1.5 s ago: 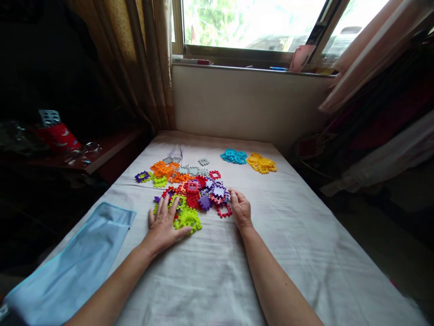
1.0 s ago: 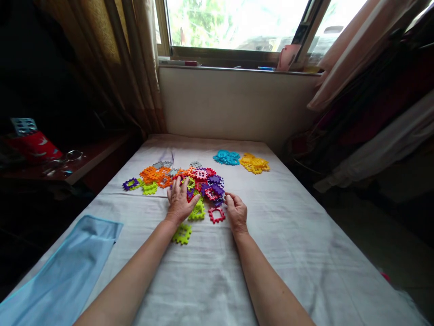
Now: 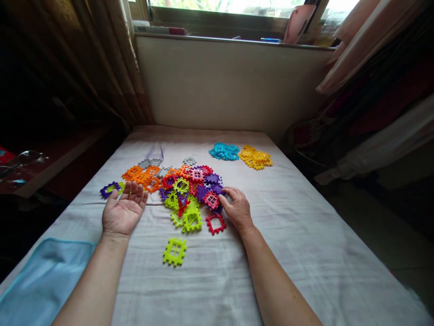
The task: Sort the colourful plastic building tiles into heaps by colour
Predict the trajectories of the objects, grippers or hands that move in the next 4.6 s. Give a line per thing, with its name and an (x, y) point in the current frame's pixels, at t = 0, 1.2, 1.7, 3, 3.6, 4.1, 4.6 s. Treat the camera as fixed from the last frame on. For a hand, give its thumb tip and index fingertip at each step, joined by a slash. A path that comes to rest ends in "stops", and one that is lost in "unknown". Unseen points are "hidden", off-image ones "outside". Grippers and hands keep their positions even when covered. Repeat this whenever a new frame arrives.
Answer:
solid purple square tile: (218, 189) (240, 185) stops
purple square frame tile: hidden hidden (218, 199) (254, 186) (249, 187) stops
right hand: (220, 195)/(220, 191) (237, 188)/(234, 187) (209, 207)/(212, 191) (254, 187)/(255, 186) (235, 192)/(234, 195) (225, 212)/(218, 209) (221, 205)/(217, 205)

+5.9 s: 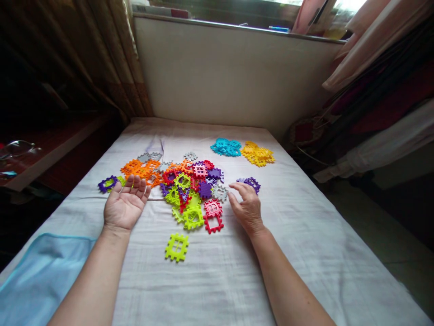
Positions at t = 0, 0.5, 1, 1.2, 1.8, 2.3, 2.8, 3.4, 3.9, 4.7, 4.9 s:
solid purple square tile: (205, 189) (206, 190) (233, 177) (250, 181) (250, 184) (251, 185) (251, 185) (251, 185) (251, 185) hidden hidden
solid purple square tile: (215, 174) (215, 174) (215, 174) (215, 174) (215, 174) (215, 174) (215, 174) (215, 174) (215, 175) (234, 175) (242, 177)
right hand: (231, 192)/(229, 186) (205, 199)/(202, 184) (229, 181)/(233, 174) (246, 180)/(251, 175) (247, 183)/(252, 179) (218, 185)/(220, 175) (180, 212)/(179, 200) (207, 189)/(210, 180) (211, 185)/(212, 180) (239, 173)/(236, 170) (249, 173)/(247, 171)

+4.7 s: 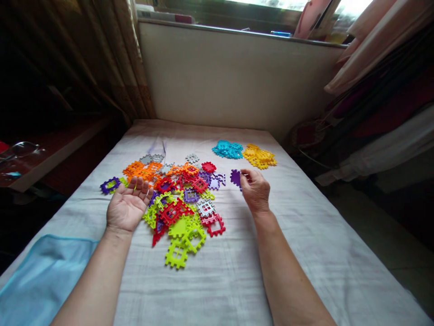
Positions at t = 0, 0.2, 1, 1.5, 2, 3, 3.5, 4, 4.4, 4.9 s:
solid purple square tile: (236, 177) (244, 180) (253, 186) (253, 186) hidden hidden hidden hidden hidden hidden
solid purple square tile: (214, 183) (214, 183) (215, 183) (217, 191) (229, 190) (245, 188) (253, 187) hidden hidden hidden
small purple plastic tile: (221, 179) (221, 179) (221, 179) (221, 179) (221, 179) (221, 179) (220, 184) (235, 178) (251, 184) (246, 185)
right hand: (242, 175)/(238, 172) (251, 176)/(249, 174) (222, 185)/(218, 181) (219, 192)/(218, 193) (233, 181)/(232, 184) (231, 181)/(228, 178) (221, 189)/(218, 185) (238, 183)/(235, 178) (258, 184)/(256, 180) (247, 180)/(245, 177)

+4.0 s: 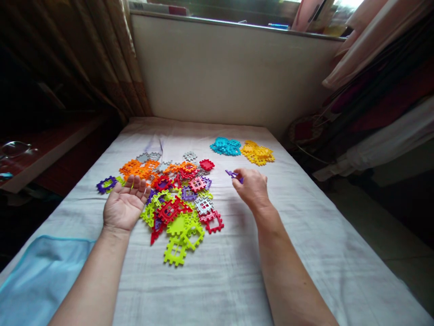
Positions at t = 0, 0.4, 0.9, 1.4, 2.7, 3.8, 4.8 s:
small purple plastic tile: (233, 175) (249, 181) (244, 182) (247, 183) hidden hidden hidden
purple plastic tile: (206, 182) (206, 182) (206, 182) (208, 184) (235, 180) stops
purple window tile: (189, 194) (189, 194) (189, 194) (189, 194) (189, 194) (188, 194) (210, 183)
right hand: (236, 180)/(233, 175) (256, 181)/(254, 177) (245, 177)/(243, 174) (206, 190)/(207, 182) (228, 180)/(226, 173) (189, 200)/(189, 200) (211, 186)/(208, 181)

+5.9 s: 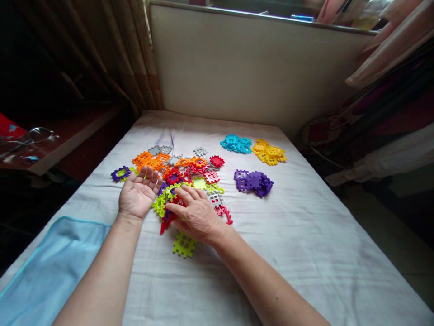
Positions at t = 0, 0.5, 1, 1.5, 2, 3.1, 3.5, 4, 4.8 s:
purple triangle tile: hidden (169, 207) (166, 209) (168, 202) (226, 182) (239, 189) stops
purple openwork tile: hidden (163, 189) (163, 189) (163, 189) (163, 189) (163, 189) (165, 189) (156, 179) (214, 200)
left hand: (134, 172)/(143, 169) (129, 172)/(138, 168) (127, 173)/(135, 169) (129, 171)/(136, 169) (129, 172)/(136, 169) (172, 194)/(166, 183) (167, 194)/(166, 186) (156, 181)/(157, 180) (213, 194)/(211, 193)
right hand: (173, 220)/(168, 205) (171, 218)/(174, 205) (168, 213)/(171, 206) (156, 216)/(171, 203) (222, 194)/(226, 182) (233, 202)/(228, 201) (231, 202)/(226, 201) (232, 201)/(226, 199) (226, 200)/(223, 203)

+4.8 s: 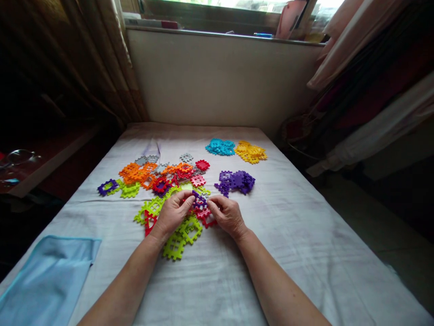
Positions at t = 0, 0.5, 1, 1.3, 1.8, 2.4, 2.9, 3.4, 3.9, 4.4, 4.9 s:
purple openwork tile: (199, 202) (240, 186) (237, 191) (237, 191) (237, 191) (237, 191) hidden hidden hidden hidden hidden
purple square frame tile: (107, 187) (107, 187) (107, 187) (107, 187) (107, 187) (112, 189) (153, 179) (205, 202) (232, 194) stops
red square frame tile: (161, 185) (161, 185) (161, 185) (161, 185) (161, 185) (161, 185) (161, 185) (161, 185) (156, 188) (153, 191) (134, 191)
left hand: (197, 197)/(196, 196) (150, 185)/(150, 183) (160, 193)/(160, 188) (152, 191)/(151, 193) (121, 192)/(110, 185) (119, 192)/(116, 192) (158, 187)/(156, 184) (203, 211)/(206, 202) (168, 190)/(167, 186) (158, 198)/(153, 194) (140, 194)/(136, 194)
right hand: (210, 201)/(208, 204) (246, 188)/(244, 191) (249, 188)/(246, 192) (249, 187)/(247, 192) (245, 188)/(243, 192) (243, 188)/(241, 192) (236, 189)/(234, 193) (213, 199)/(210, 201) (239, 189)/(237, 194) (246, 186)/(243, 187) (245, 186)/(242, 187)

